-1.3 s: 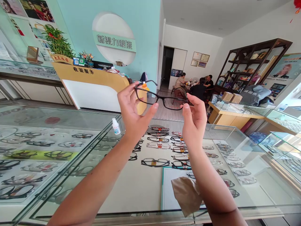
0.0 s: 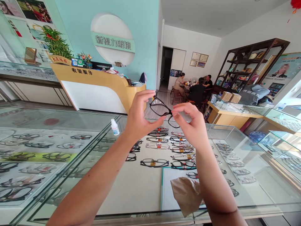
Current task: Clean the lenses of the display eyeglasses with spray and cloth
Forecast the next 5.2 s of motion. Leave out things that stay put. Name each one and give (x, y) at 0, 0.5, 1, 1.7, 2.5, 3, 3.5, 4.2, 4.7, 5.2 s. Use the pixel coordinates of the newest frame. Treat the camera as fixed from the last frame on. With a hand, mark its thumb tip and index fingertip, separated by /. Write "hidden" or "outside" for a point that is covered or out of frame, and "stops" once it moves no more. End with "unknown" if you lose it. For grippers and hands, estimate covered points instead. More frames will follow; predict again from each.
black-framed eyeglasses: (167, 112) (167, 113) (166, 112) (165, 103) (160, 144) (157, 153) stops
clear pink-framed eyeglasses: (157, 146) (157, 146) (157, 146) (157, 146) (157, 146) (157, 146) (163, 145) (165, 135) (170, 107) (171, 106)
left hand: (167, 118)/(157, 95) (167, 119)/(157, 95) (166, 115)/(155, 97) (165, 111)/(164, 114) (161, 142)/(160, 142) (156, 154)/(157, 154) (157, 146)/(159, 144) (159, 137)/(158, 137) (166, 111)/(161, 112) (168, 110)/(163, 111)
right hand: (176, 113)/(172, 116) (172, 115)/(170, 118) (170, 111)/(169, 116) (169, 114)/(164, 111) (179, 116)/(183, 123) (176, 115)/(181, 125) (183, 115)/(178, 110) (182, 117)/(180, 113) (170, 118)/(169, 122) (169, 118)/(169, 120)

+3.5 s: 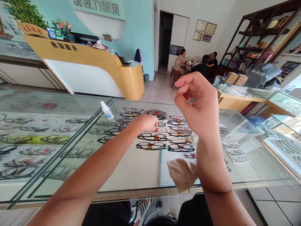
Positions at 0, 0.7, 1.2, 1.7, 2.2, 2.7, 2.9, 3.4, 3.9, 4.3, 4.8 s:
clear pink-framed eyeglasses: (158, 130) (158, 119) (155, 76) (156, 74) (154, 75) (150, 77) (157, 81) (129, 57) (170, 77) (216, 127) (179, 121)
left hand: (153, 130)/(155, 128) (154, 121)/(153, 121) (157, 88)/(152, 91) (159, 87)/(154, 89) (154, 85)/(151, 85) (149, 83)/(147, 85) (154, 90)/(152, 92) (134, 70)/(131, 74) (165, 95)/(158, 92) (149, 105)/(141, 102) (114, 109)/(103, 104)
right hand: (179, 94)/(173, 87) (178, 96)/(175, 92) (162, 99)/(161, 103) (162, 99)/(161, 101) (186, 84)/(183, 87) (174, 89)/(175, 70) (162, 96)/(156, 85) (168, 99)/(166, 102) (157, 107)/(153, 96) (183, 125)/(179, 114) (173, 121)/(169, 116)

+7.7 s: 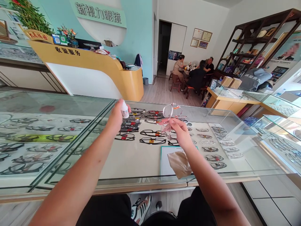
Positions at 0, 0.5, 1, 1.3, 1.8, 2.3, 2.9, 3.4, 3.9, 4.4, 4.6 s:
clear pink-framed eyeglasses: (167, 119) (175, 115) (180, 111) (184, 110) (183, 111) (183, 111) (184, 111) (184, 111) (169, 122) (162, 123) (162, 123)
small white spray bottle: (125, 110) (104, 111) (105, 114) stops
beige cleaning cloth: (180, 163) (180, 163) (180, 163) (180, 163) (182, 163) (183, 164) (188, 168) (167, 130) (160, 114) stops
left hand: (122, 100)/(128, 109) (116, 105)/(114, 104) (110, 108)/(96, 100) (150, 127)/(150, 127) (171, 158)/(170, 157) (177, 158)/(172, 150) (187, 163)/(179, 163) (164, 122)/(164, 120) (157, 111)/(157, 107) (157, 118)/(153, 119) (157, 117)/(152, 120)
right hand: (169, 119)/(161, 123) (177, 115)/(169, 118) (182, 111)/(174, 114) (185, 109)/(177, 112) (184, 110)/(176, 113) (184, 110)/(177, 113) (185, 110)/(177, 113) (185, 110)/(177, 114) (171, 123)/(164, 129) (165, 123)/(159, 130) (164, 124)/(158, 130)

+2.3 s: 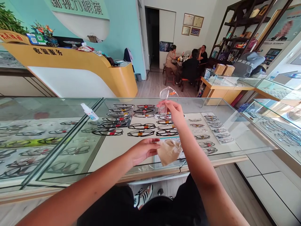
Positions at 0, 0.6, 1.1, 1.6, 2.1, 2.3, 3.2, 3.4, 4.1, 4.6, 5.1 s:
clear pink-framed eyeglasses: (164, 101) (164, 101) (164, 101) (150, 113) (144, 115) (143, 115) (142, 119) stops
beige cleaning cloth: (169, 151) (172, 155) (149, 121) (141, 107) stops
left hand: (163, 147)/(160, 141) (171, 150)/(166, 151) (146, 114)/(148, 112) (138, 104)/(140, 100) (138, 110)/(136, 112) (138, 110)/(135, 113) (142, 112)/(148, 107) (142, 114)/(145, 115) (139, 109)/(144, 109) (137, 109)/(136, 111) (142, 114)/(142, 117)
right hand: (165, 100)/(159, 104) (165, 100)/(159, 104) (164, 100)/(158, 104) (150, 114)/(146, 121) (145, 114)/(142, 122) (144, 115)/(142, 122) (141, 119)/(138, 126) (142, 119)/(137, 126) (143, 117)/(138, 126) (145, 115)/(139, 123) (143, 117)/(139, 127)

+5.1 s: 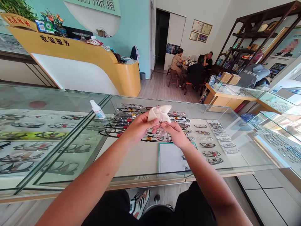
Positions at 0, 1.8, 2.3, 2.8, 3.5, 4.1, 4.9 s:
clear pink-framed eyeglasses: (160, 124) (162, 126) (159, 130) (160, 129) (162, 130) (175, 102) (159, 109)
beige cleaning cloth: (159, 114) (154, 134) (157, 142) (159, 140) (158, 142) (156, 119) (157, 123)
left hand: (161, 120)/(158, 122) (156, 122)/(155, 128) (156, 145)/(158, 142) (164, 136)/(157, 133) (165, 140)/(156, 138) (151, 110)/(156, 115) (159, 120)/(164, 120)
right hand: (161, 124)/(153, 132) (173, 133)/(169, 135) (169, 132)/(168, 133) (169, 132)/(167, 133) (170, 134)/(170, 134) (177, 114)/(171, 115) (161, 114)/(152, 115)

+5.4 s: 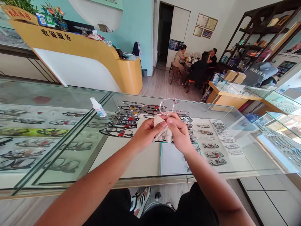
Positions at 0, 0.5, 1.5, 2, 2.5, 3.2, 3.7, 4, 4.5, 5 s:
clear pink-framed eyeglasses: (166, 113) (170, 112) (169, 113) (169, 113) (169, 113) (174, 113) (155, 125) (147, 141) (160, 135) (164, 136)
beige cleaning cloth: (163, 129) (165, 126) (163, 126) (163, 125) (163, 127) (163, 125) (149, 131) (149, 139) (157, 119) (160, 121)
left hand: (168, 123)/(166, 129) (170, 129)/(170, 126) (169, 126)/(167, 125) (168, 130)/(168, 126) (166, 123)/(168, 123) (160, 115)/(164, 120) (155, 117)/(156, 125) (159, 131)/(155, 134) (158, 114)/(160, 117) (163, 118)/(163, 119)
right hand: (167, 120)/(157, 120) (172, 116)/(164, 117) (170, 117)/(160, 116) (172, 115)/(163, 116) (171, 116)/(163, 116) (175, 113)/(168, 115) (157, 138)/(150, 135) (155, 146)/(147, 144) (165, 128)/(164, 132) (166, 129)/(161, 131)

